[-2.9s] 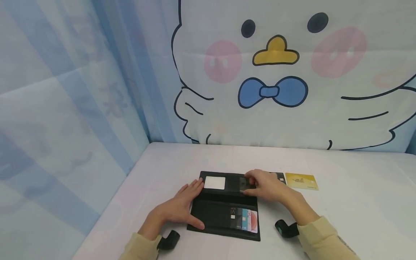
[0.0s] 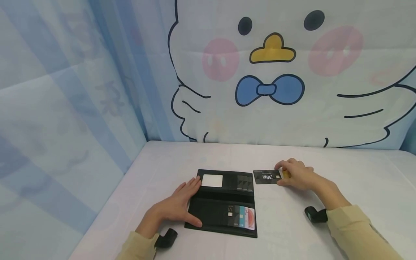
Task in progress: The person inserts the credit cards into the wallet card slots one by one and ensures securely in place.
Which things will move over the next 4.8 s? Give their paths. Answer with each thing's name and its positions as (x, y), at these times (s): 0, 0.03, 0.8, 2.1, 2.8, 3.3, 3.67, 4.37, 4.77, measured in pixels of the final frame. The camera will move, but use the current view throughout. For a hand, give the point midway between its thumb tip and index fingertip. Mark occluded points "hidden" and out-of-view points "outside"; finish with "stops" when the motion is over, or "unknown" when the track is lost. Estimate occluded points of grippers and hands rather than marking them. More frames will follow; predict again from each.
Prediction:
black VIP card: (267, 177) (267, 177) (268, 176) (252, 176) (246, 181) (242, 182) (243, 182) (239, 181) (237, 182)
right hand: (276, 176) (276, 176) (275, 175) (259, 176) (252, 181) (247, 182) (252, 182) (242, 182) (238, 182)

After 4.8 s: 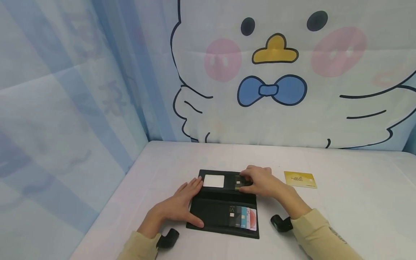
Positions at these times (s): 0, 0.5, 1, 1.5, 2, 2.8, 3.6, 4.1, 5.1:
gold-yellow card: (300, 180) (300, 180) (300, 180) (300, 180) (300, 180) (301, 179) (301, 180) (301, 180) (283, 177)
right hand: (240, 182) (239, 182) (240, 183) (246, 179) (261, 177) (299, 178) (307, 180) (306, 180) (288, 178)

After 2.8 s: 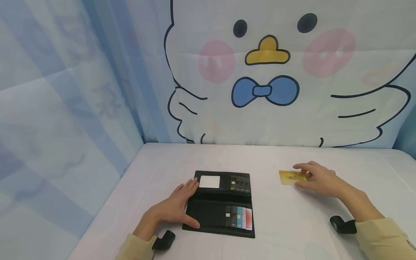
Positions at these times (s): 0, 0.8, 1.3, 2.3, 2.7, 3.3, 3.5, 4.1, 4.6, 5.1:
gold-yellow card: (294, 178) (294, 178) (294, 179) (276, 176) (261, 175) (241, 179) (240, 179) (239, 180) (236, 182) (235, 181)
right hand: (293, 177) (301, 179) (300, 179) (282, 177) (266, 175) (248, 177) (246, 178) (244, 179) (238, 181) (243, 182)

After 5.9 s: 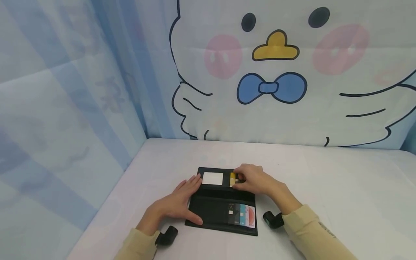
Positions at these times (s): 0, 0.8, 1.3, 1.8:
right hand: (234, 180) (248, 173) (259, 177) unknown

